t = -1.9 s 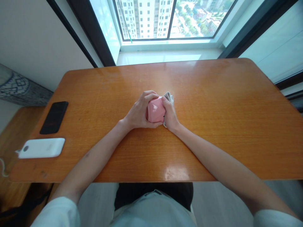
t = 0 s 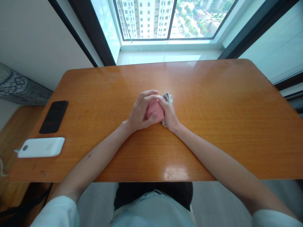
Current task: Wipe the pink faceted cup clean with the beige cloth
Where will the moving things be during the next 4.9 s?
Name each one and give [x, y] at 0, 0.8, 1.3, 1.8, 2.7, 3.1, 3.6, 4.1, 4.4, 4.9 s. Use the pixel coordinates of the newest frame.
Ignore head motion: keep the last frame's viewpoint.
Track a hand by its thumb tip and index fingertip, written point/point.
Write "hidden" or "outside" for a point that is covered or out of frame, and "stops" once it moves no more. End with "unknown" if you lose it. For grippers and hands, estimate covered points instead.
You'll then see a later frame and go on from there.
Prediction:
left hand: [159, 117]/[160, 98] [154, 95]/[156, 98] [160, 115]/[160, 99] [160, 106]/[159, 97] [160, 116]/[161, 100] [158, 106]/[159, 99] [149, 90]/[155, 99] [158, 112]/[158, 100] [156, 100]/[157, 98] [151, 92]/[155, 96]
right hand: [159, 97]/[157, 104] [158, 97]/[158, 104] [159, 97]/[157, 104] [159, 97]/[157, 104] [159, 97]/[157, 105] [159, 98]/[157, 105] [155, 101]/[156, 110] [157, 100]/[156, 107] stops

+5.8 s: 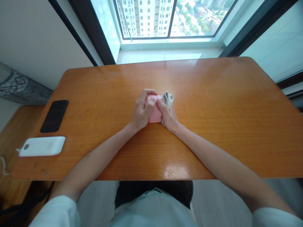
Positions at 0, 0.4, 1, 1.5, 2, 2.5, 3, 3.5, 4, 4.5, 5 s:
left hand: [155, 98]/[157, 97] [153, 90]/[156, 97] [159, 110]/[160, 98] [156, 94]/[158, 95] [152, 91]/[156, 93] [156, 105]/[160, 100] [151, 91]/[156, 97] [156, 111]/[159, 101] [153, 92]/[158, 97] [151, 95]/[156, 96] [156, 100]/[160, 98]

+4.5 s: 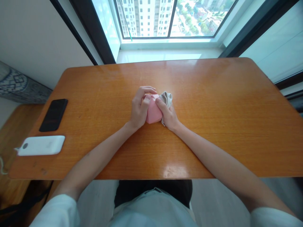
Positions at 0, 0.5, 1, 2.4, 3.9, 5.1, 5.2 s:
left hand: [151, 95]/[156, 96] [157, 100]/[160, 98] [152, 87]/[156, 96] [150, 90]/[156, 92] [158, 105]/[160, 99] [158, 107]/[160, 99] [156, 102]/[159, 98]

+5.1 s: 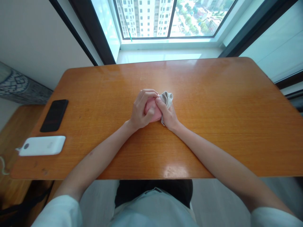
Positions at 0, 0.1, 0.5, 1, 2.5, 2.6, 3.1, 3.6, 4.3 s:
left hand: [157, 107]/[159, 99] [156, 102]/[159, 98] [151, 90]/[156, 97] [158, 108]/[160, 98] [151, 91]/[156, 95] [150, 89]/[156, 96] [152, 100]/[158, 96] [166, 121]/[164, 96] [162, 124]/[162, 98]
right hand: [157, 98]/[155, 106] [157, 98]/[155, 105] [154, 102]/[154, 105] [158, 98]/[155, 104] [155, 100]/[154, 105] [154, 101]/[154, 106] [156, 99]/[155, 106] [163, 94]/[161, 101] [163, 93]/[161, 101]

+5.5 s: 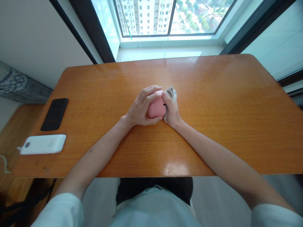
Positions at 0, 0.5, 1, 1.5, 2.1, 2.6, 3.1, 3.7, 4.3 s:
left hand: [162, 121]/[163, 96] [163, 118]/[162, 95] [158, 101]/[157, 93] [159, 111]/[159, 93] [160, 96]/[158, 92] [155, 98]/[157, 90] [156, 97]/[159, 93] [147, 81]/[156, 94] [157, 102]/[160, 95]
right hand: [164, 92]/[161, 98] [162, 92]/[157, 98] [159, 94]/[156, 100] [161, 92]/[157, 99] [161, 94]/[157, 100] [158, 95]/[159, 103] [157, 95]/[156, 101] [154, 99]/[154, 103] [159, 94]/[155, 99]

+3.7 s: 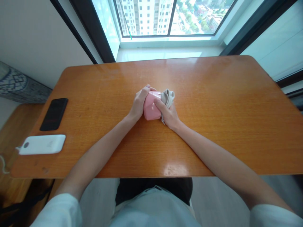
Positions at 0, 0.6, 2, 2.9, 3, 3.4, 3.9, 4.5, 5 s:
left hand: [147, 81]/[156, 95] [157, 102]/[161, 95] [155, 97]/[159, 94] [158, 105]/[159, 93] [160, 106]/[159, 93] [156, 92]/[158, 91] [155, 97]/[156, 90] [156, 93]/[157, 92] [150, 89]/[156, 88]
right hand: [154, 99]/[154, 104] [159, 95]/[155, 99] [158, 95]/[155, 100] [161, 93]/[157, 98] [161, 93]/[157, 97] [159, 96]/[156, 101] [157, 97]/[156, 102] [157, 98]/[155, 102] [155, 99]/[154, 102]

